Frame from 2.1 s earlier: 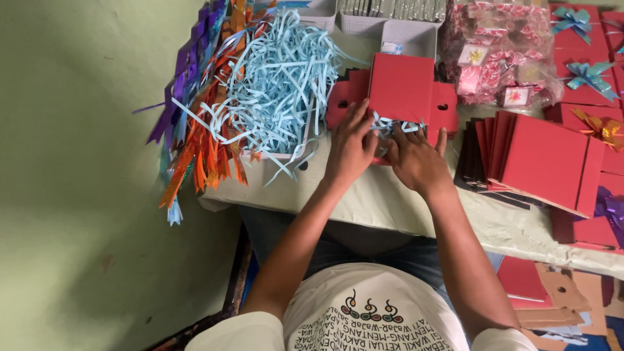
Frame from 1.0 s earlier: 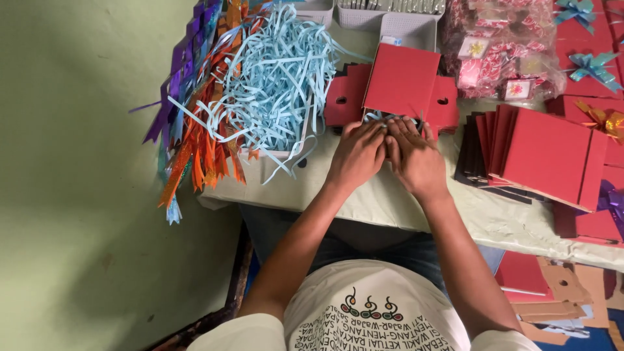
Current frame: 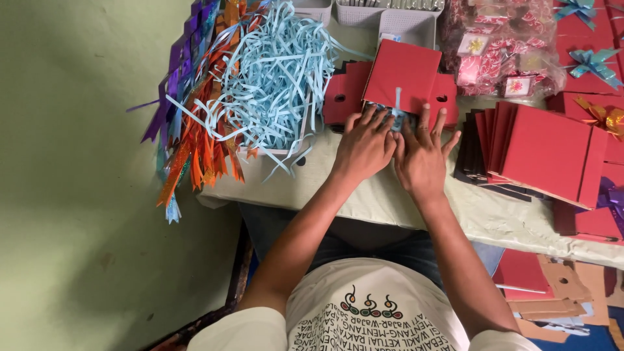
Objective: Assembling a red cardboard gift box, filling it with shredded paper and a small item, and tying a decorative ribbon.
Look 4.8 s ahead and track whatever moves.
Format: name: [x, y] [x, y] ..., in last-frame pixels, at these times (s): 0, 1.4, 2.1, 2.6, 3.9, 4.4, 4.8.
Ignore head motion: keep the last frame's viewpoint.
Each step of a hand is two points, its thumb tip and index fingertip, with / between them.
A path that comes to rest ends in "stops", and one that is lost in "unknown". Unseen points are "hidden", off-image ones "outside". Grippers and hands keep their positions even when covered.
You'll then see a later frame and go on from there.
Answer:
red cardboard gift box: [400, 93] [402, 90] [397, 86] [388, 81] [384, 83] [384, 83] [383, 75]
candy packet with yellow flower label: hidden hidden hidden hidden [498, 86] [457, 95] [384, 102]
left hand: [390, 133]/[393, 119] [365, 119]/[355, 100] [365, 120]/[359, 103] [359, 107]/[342, 98] [329, 119]/[334, 117] [336, 114]/[340, 112] [376, 115]/[376, 101]
right hand: [399, 135]/[403, 120] [405, 126]/[404, 115] [402, 127]/[409, 113] [454, 126]/[453, 105] [518, 90]/[518, 97] [483, 102]/[478, 80] [397, 103]/[401, 98]

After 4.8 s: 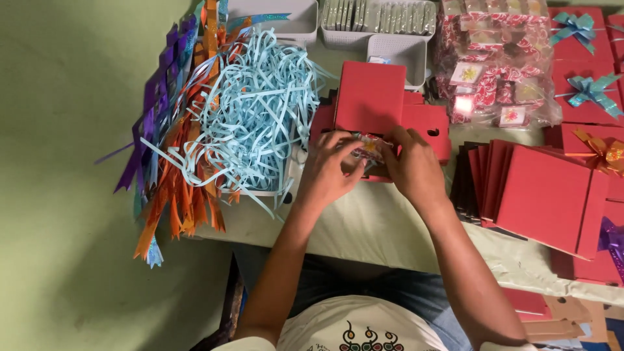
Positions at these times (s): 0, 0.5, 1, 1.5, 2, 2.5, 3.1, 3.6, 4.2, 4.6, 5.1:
red cardboard gift box: [369, 117] [363, 115] [362, 112] [362, 113] [359, 113] [360, 119] [360, 119] [361, 120] [358, 118] [349, 117] [349, 118]
candy packet with yellow flower label: [371, 147] [370, 146] [370, 141] [371, 140] [367, 133] [358, 137] [359, 139] [351, 139] stops
flat silver packet: hidden hidden hidden hidden [429, 24] outside [370, 157] [362, 161] [358, 160] [349, 157] [346, 159]
left hand: [361, 161]/[361, 147] [358, 151]/[359, 142] [360, 154]/[353, 151] [353, 154]/[369, 136] [363, 139]/[359, 135] [360, 134]/[355, 124] [350, 148]/[343, 117] [357, 160]/[354, 146] [349, 157]/[348, 142] [337, 149]/[339, 131] [345, 167]/[314, 138]
right hand: [384, 148]/[388, 142] [385, 145]/[391, 143] [399, 99]/[395, 97] [433, 33]/[435, 27] [431, 28]/[431, 31] outside [394, 145]/[394, 140] [355, 193]/[368, 142] [351, 186]/[366, 146] [395, 95]/[395, 86] [379, 81]/[386, 67]

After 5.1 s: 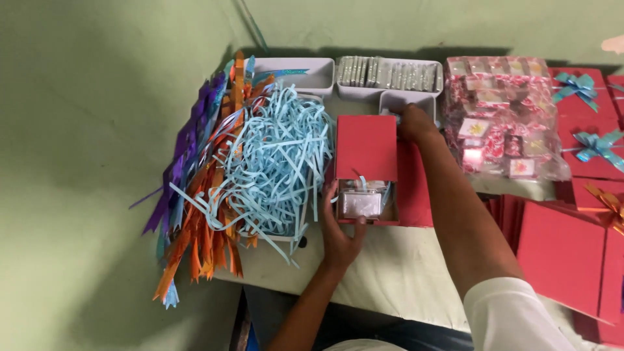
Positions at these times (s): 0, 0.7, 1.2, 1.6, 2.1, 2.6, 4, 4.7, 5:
red cardboard gift box: [367, 168] [368, 166] [364, 168] [365, 170] [366, 169] [368, 171] [388, 207] [380, 272] [382, 271]
small blue and white sachet: hidden [397, 105] [392, 172] [358, 222] [369, 220] [439, 313] stops
left hand: [363, 215]/[334, 186] [354, 217]/[355, 203] [351, 213]/[354, 203] [355, 217]/[355, 201] [363, 228]/[362, 206] [358, 218]/[361, 202] [358, 156]/[348, 139] [335, 261]/[318, 236] [342, 266]/[323, 236]
right hand: [393, 129]/[400, 116] [399, 116]/[404, 98] [394, 160]/[391, 166] [367, 193]/[378, 189] [365, 232]/[367, 195] [385, 230]/[381, 207] [377, 280]/[454, 246] [406, 327]/[472, 269] [404, 294]/[454, 264]

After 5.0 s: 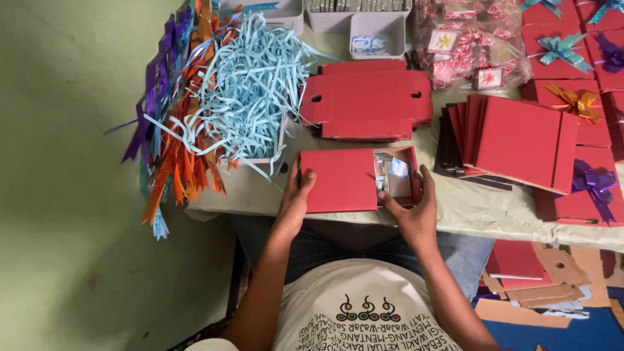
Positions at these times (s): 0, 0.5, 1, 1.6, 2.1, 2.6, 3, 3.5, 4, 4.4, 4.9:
red cardboard gift box: [357, 179] [360, 182] [353, 176] [359, 181] [360, 171] [359, 171] [356, 175] [361, 169] [376, 116] [371, 128] [376, 109]
left hand: [315, 168]/[298, 151] [319, 169]/[302, 146] [310, 165]/[297, 150] [319, 167]/[302, 148] [326, 157]/[308, 136] [327, 157]/[312, 135] [337, 162]/[320, 140] [340, 160]/[322, 131] [366, 143]/[322, 116] [361, 138]/[335, 111] [354, 145]/[338, 114]
right hand: [378, 195]/[424, 166] [366, 181]/[413, 149] [402, 197]/[423, 160] [367, 185]/[416, 153] [378, 170]/[414, 146] [391, 162]/[412, 144] [368, 168]/[394, 145] [373, 184]/[403, 150] [375, 152]/[427, 134] [375, 161]/[408, 127] [383, 143]/[409, 121]

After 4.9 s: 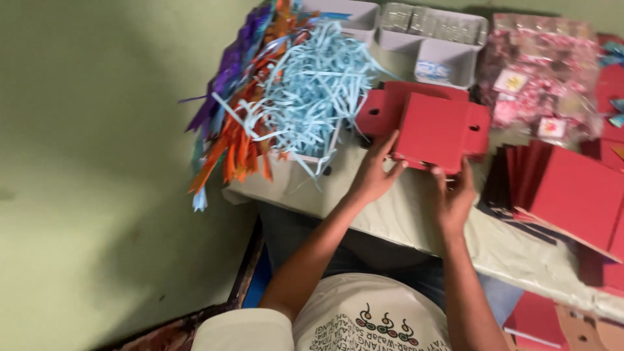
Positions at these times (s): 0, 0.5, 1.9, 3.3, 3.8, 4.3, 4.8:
orange pull-bow ribbon: hidden hidden [239, 101] [385, 82] [407, 112] [382, 128] [377, 136]
left hand: [405, 162]/[397, 129] [371, 155]/[377, 137] [258, 148]/[249, 148] [401, 136]/[393, 127] [415, 168]/[413, 163] [402, 163]/[408, 158] [394, 159]/[402, 156]
right hand: [436, 167]/[466, 151] [447, 180]/[464, 177] [427, 179]/[424, 180] [421, 183]/[413, 179] [413, 182]/[415, 180] [413, 181]/[409, 180] [391, 195]/[406, 180]

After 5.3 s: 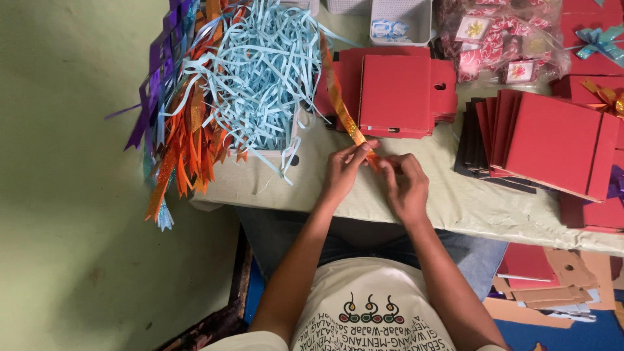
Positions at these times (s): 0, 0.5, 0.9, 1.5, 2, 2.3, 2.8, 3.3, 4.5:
orange pull-bow ribbon: [343, 113] [347, 117] [346, 115] [349, 116] [350, 117] [350, 119] [348, 120] [358, 117] [371, 53]
left hand: [369, 143]/[377, 141] [376, 147]/[381, 146] [380, 150]/[385, 149] [384, 151]/[390, 153] [384, 156]/[390, 153] [385, 153]/[391, 149] [385, 156]/[390, 153] [374, 133]/[381, 138] [376, 66]/[377, 67]
right hand: [380, 162]/[383, 160] [389, 161]/[384, 154] [381, 162]/[391, 160] [379, 167]/[388, 157] [381, 165]/[393, 156] [380, 164]/[382, 164] [380, 174]/[377, 173] [377, 176]/[371, 181] [379, 169]/[390, 157]

